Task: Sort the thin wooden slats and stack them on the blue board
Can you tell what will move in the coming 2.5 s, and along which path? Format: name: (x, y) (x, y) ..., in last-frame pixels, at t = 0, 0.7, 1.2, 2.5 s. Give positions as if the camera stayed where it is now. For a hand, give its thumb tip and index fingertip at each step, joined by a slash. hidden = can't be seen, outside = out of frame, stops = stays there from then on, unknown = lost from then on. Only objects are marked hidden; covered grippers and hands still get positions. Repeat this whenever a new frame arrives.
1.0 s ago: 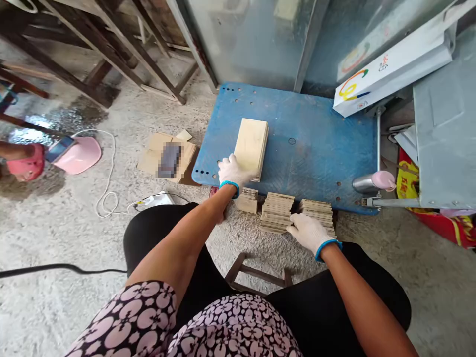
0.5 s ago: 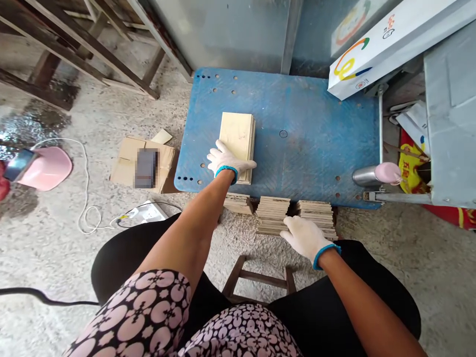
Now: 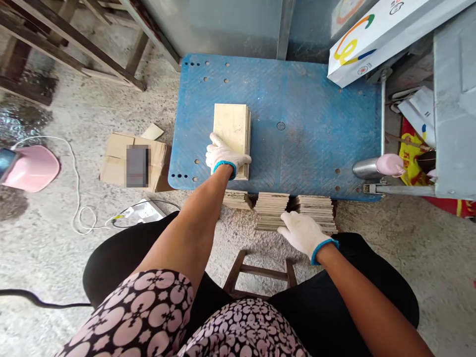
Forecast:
bunch of pale wooden slats: (231, 138) (231, 138) (228, 134) (276, 237)
left hand: (249, 161)/(209, 136) (240, 165)/(213, 134) (235, 160)/(218, 140) (259, 279)/(266, 213)
right hand: (280, 229)/(285, 226) (280, 227)/(285, 224) (280, 224)/(285, 221) (324, 182)/(294, 204)

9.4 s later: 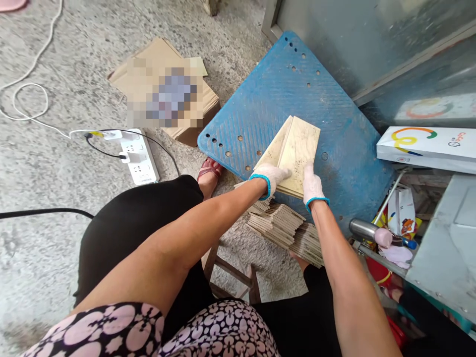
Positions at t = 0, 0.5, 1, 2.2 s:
bunch of dark-speckled wooden slats: (298, 155) (325, 233) (274, 265) (249, 243)
left hand: (293, 173)/(280, 171) (313, 269)/(301, 246) (282, 277)/(284, 239) unknown
right hand: (308, 162)/(298, 176) (336, 253)/(315, 234) (282, 284)/(280, 271) (250, 274)/(269, 260)

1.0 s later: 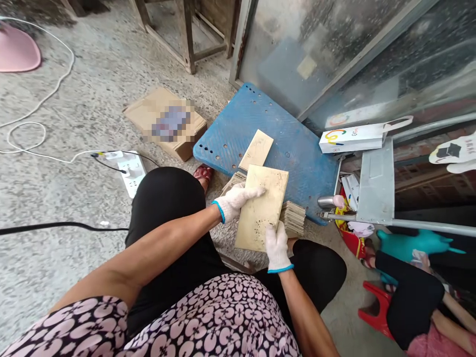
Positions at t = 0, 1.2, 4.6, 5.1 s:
bunch of dark-speckled wooden slats: (262, 208) (243, 213) hidden hidden
right hand: (270, 224)/(268, 224) (248, 230)/(259, 223) (239, 164)/(255, 167) (240, 165)/(261, 164)

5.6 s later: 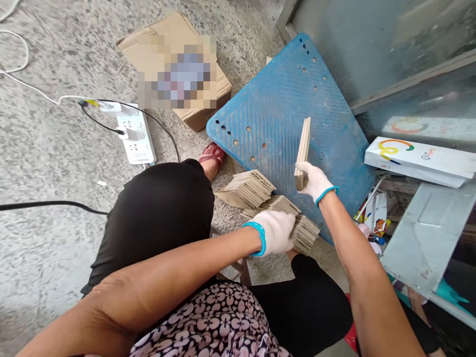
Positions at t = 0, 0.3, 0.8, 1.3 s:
small bunch of pale wooden slats: (303, 152) (305, 175) (279, 203) (286, 216)
left hand: (298, 244)/(294, 222) (303, 186)/(294, 190) (295, 206)/(283, 202) (284, 225)/(288, 213)
right hand: (301, 164)/(297, 169) (318, 187)/(293, 185) (264, 245)/(276, 219) (301, 236)/(320, 216)

